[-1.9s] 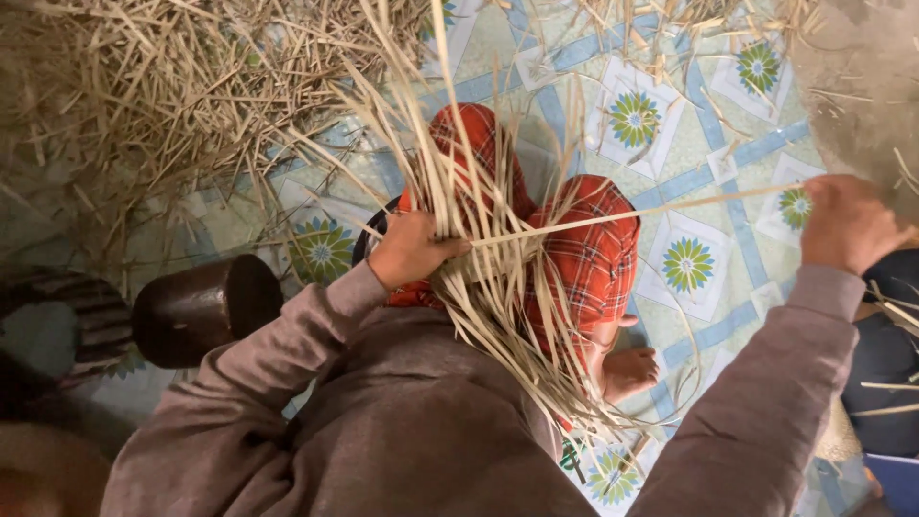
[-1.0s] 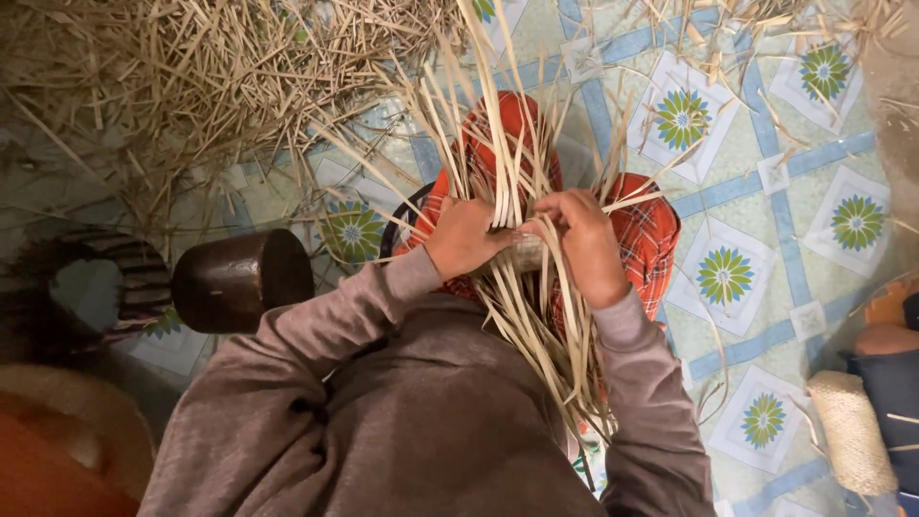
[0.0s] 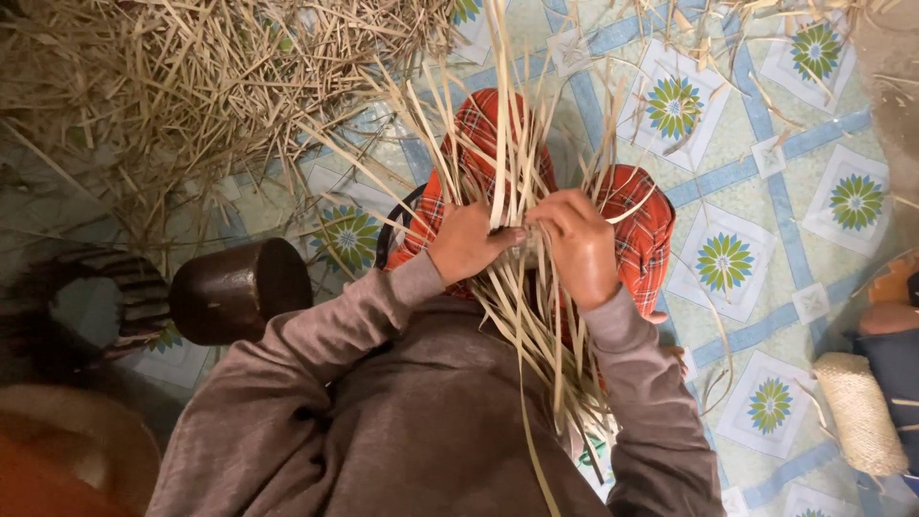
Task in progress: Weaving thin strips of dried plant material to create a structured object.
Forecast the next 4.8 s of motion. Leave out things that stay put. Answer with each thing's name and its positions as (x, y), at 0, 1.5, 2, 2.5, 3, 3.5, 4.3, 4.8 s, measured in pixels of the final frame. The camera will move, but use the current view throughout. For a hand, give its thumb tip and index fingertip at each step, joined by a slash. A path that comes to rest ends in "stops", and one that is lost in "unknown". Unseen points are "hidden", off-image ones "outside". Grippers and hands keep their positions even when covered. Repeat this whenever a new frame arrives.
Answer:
partly woven panel of dried plant strips: (528, 247) (503, 242) (495, 247) (505, 251) (511, 253) (514, 249) stops
left hand: (528, 226)/(498, 240) (472, 231)/(470, 223) (471, 239)/(474, 232) (484, 244)/(488, 237) (493, 243)/(497, 231) (493, 239)/(494, 231) (500, 240)/(499, 220) (497, 224)/(499, 220)
right hand: (532, 213)/(532, 209) (517, 239)/(517, 221) (495, 242)/(480, 243) (496, 234)/(497, 221) (503, 231)/(506, 215) (511, 230)/(506, 226) (519, 218)/(518, 212) (519, 249)/(524, 243)

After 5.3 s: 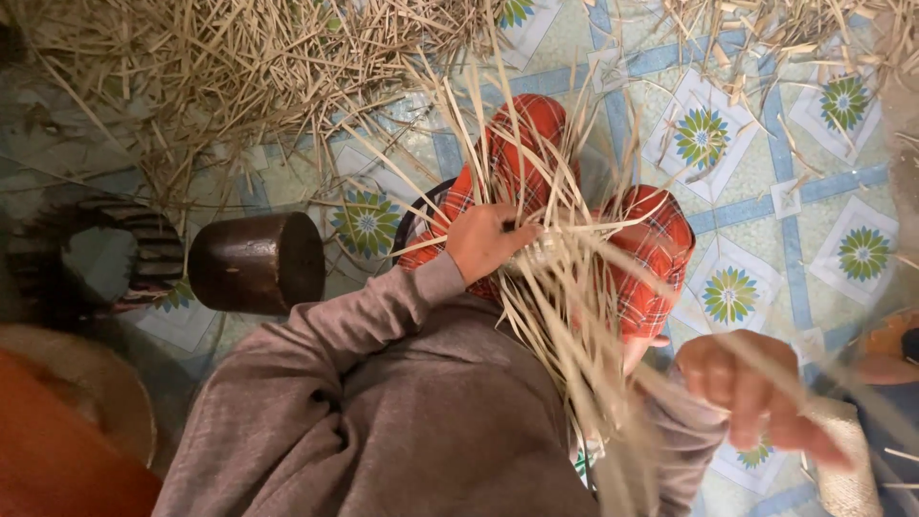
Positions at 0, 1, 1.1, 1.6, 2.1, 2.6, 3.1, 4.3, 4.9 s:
partly woven panel of dried plant strips: (546, 251) (546, 247) (547, 244) (535, 244) (527, 252) (523, 255) (534, 246) (550, 248) (579, 249)
left hand: (533, 232)/(516, 235) (503, 232)/(509, 230) (504, 231)/(510, 228) (506, 227)/(510, 224) (508, 230)/(510, 229) (509, 231)/(505, 234) (508, 228)/(508, 225) (504, 230)/(498, 231) (558, 228)/(555, 228)
right hand: (807, 431)/(767, 414) (517, 273)/(515, 259) (519, 267)/(522, 254) (505, 260)/(532, 243) (532, 239)/(525, 248) (534, 257)/(526, 250) (486, 256)/(482, 252) (657, 441)/(649, 431) (734, 349)/(738, 332)

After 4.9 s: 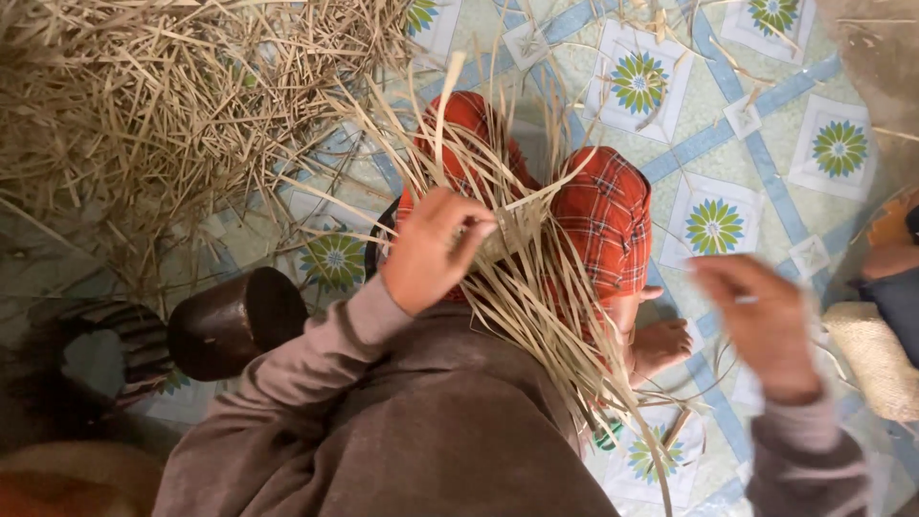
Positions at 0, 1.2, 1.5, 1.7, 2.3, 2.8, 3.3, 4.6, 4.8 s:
partly woven panel of dried plant strips: (511, 233) (548, 231) (583, 270) (588, 273) (573, 264) (573, 261) (573, 261) (575, 257) (580, 260)
left hand: (487, 217)/(481, 219) (539, 212)/(535, 213) (577, 246)/(573, 247) (580, 249)/(569, 250) (570, 248)/(566, 241) (567, 245)/(566, 242) (567, 241)/(559, 244) (565, 237)/(556, 241) (571, 243)/(561, 249)
right hand: (694, 286)/(693, 269) (574, 247)/(595, 235) (601, 286)/(641, 272) (600, 300)/(653, 283) (584, 268)/(576, 257) (585, 243)/(588, 238) (586, 260)/(585, 265) (593, 266)/(586, 261) (601, 249)/(595, 241)

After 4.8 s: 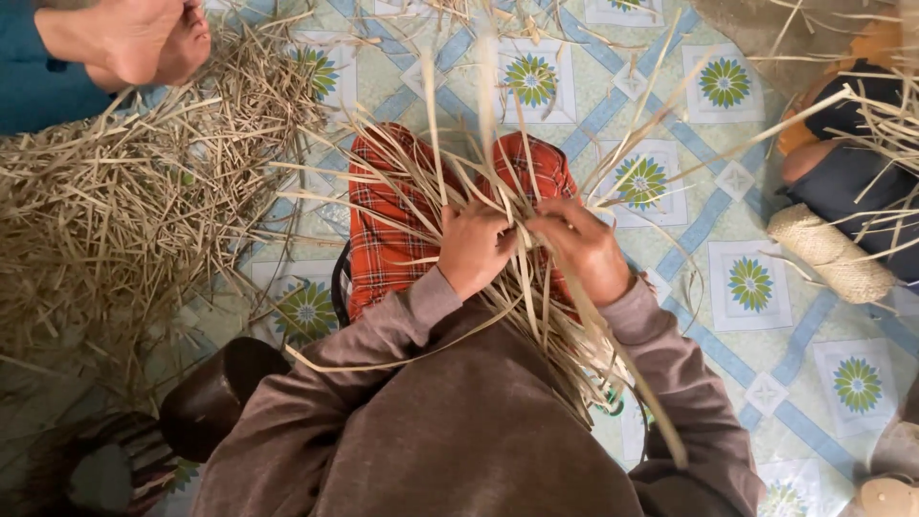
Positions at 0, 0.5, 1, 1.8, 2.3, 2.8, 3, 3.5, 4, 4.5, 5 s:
partly woven panel of dried plant strips: (526, 241) (525, 244) (521, 242) (523, 246) (519, 246) (513, 240) (510, 243) (510, 237) (514, 234) (499, 245) (504, 243)
left hand: (512, 229)/(507, 237) (510, 230)/(504, 234) (511, 225)/(502, 236) (518, 228)/(507, 234) (530, 225)/(515, 227) (502, 226)/(506, 214) (508, 221)/(509, 216) (510, 216)/(501, 217) (520, 207)/(504, 214) (402, 140)/(380, 188) (507, 208)/(520, 216)
right hand: (539, 225)/(532, 221) (528, 217)/(531, 202) (544, 247)/(537, 243) (541, 229)/(544, 218) (538, 228)/(534, 219) (533, 231)/(520, 232) (532, 239)/(515, 237) (498, 290)/(484, 294) (486, 279)/(509, 255) (513, 258)/(523, 288) (497, 270)/(499, 271)

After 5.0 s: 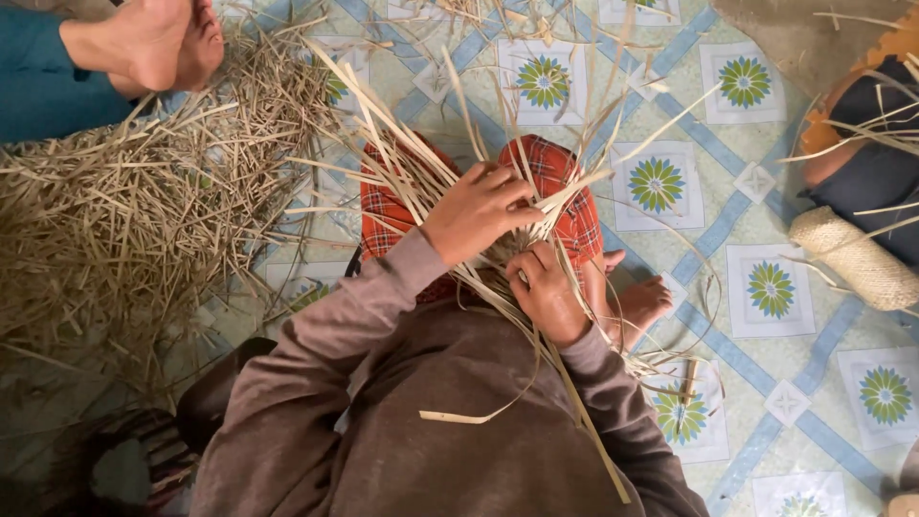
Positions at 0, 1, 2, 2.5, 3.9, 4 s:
partly woven panel of dried plant strips: (517, 240) (519, 241) (501, 231) (505, 237) (448, 298) (448, 298)
single long dried plant strip: hidden hidden hidden hidden (862, 469) (894, 477)
left hand: (519, 204)/(533, 212) (531, 199)/(522, 192) (524, 184)/(505, 177) (542, 211)/(522, 195) (589, 360)/(594, 377) (503, 364)/(510, 389)
right hand: (510, 267)/(512, 268) (508, 277)/(511, 279) (580, 346)/(599, 302) (720, 428)/(729, 414) (710, 383)/(709, 390) (778, 355)/(774, 353)

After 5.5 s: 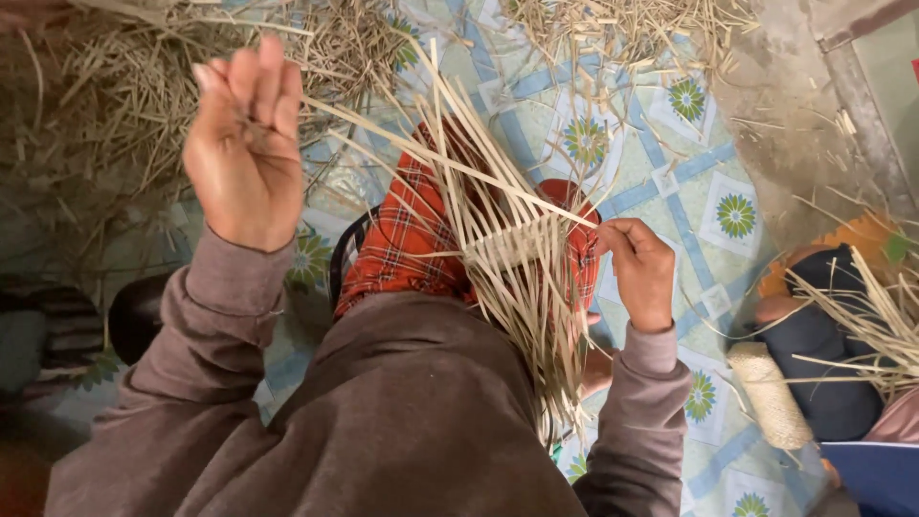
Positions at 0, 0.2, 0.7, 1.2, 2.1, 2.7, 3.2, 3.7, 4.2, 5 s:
single long dried plant strip: (448, 162) (422, 191) (506, 223) (517, 218) (507, 149) (487, 198) (510, 195) (453, 176) (431, 169) (596, 187)
left hand: (216, 83)/(231, 72) (235, 85)/(195, 51) (479, 215)/(446, 186) (493, 226)/(471, 217) (397, 83)/(439, 106) (358, 62)/(391, 80) (347, 82)/(367, 114) (275, 32)/outside (254, 28)/outside (451, 100)/(453, 89)
right hand: (606, 235)/(599, 231) (573, 230)/(570, 225) (549, 213)/(553, 212) (556, 207)/(561, 209) (579, 225)/(570, 220) (552, 299)/(541, 296) (604, 299)/(595, 290) (556, 279)/(543, 277) (560, 279)/(548, 271) (691, 260)/(704, 237)

